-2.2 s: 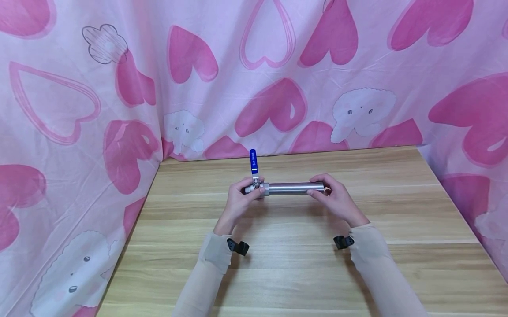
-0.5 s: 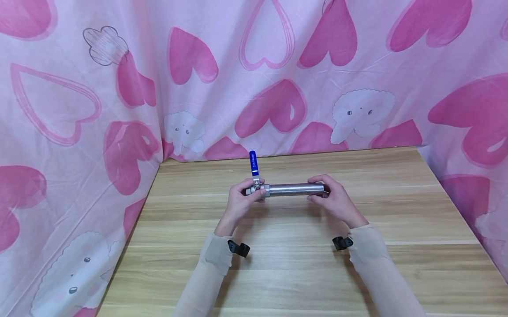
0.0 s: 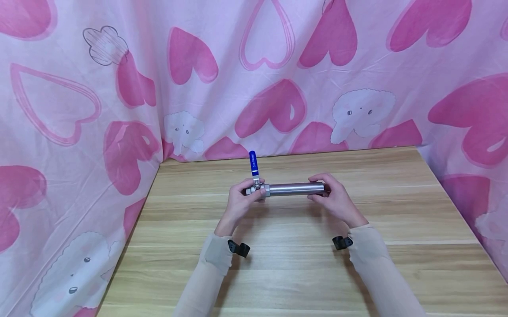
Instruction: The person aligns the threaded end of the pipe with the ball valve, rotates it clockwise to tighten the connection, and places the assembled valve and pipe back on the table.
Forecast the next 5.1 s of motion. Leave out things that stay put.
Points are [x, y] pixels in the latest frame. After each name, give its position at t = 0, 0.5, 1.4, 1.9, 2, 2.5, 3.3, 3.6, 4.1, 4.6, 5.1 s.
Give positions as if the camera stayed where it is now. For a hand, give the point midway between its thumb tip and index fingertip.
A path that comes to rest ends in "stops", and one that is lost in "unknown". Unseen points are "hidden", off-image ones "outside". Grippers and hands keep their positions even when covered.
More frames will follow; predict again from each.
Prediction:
left hand: [265, 186] [265, 186] [264, 186] [265, 186] [265, 186] [265, 187] [265, 186] [264, 186] [265, 187] [266, 191] [270, 197]
right hand: [311, 189] [311, 189] [309, 188] [311, 186] [311, 185] [310, 185] [309, 190] [308, 191] [307, 191] [306, 192] [304, 202]

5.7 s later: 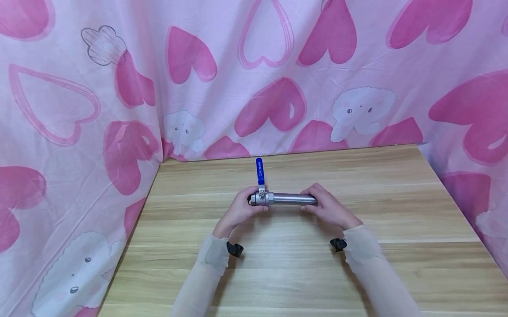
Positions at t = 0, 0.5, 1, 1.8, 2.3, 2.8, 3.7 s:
left hand: [268, 198] [269, 205] [271, 208] [274, 210] [274, 209] [272, 203] [271, 200]

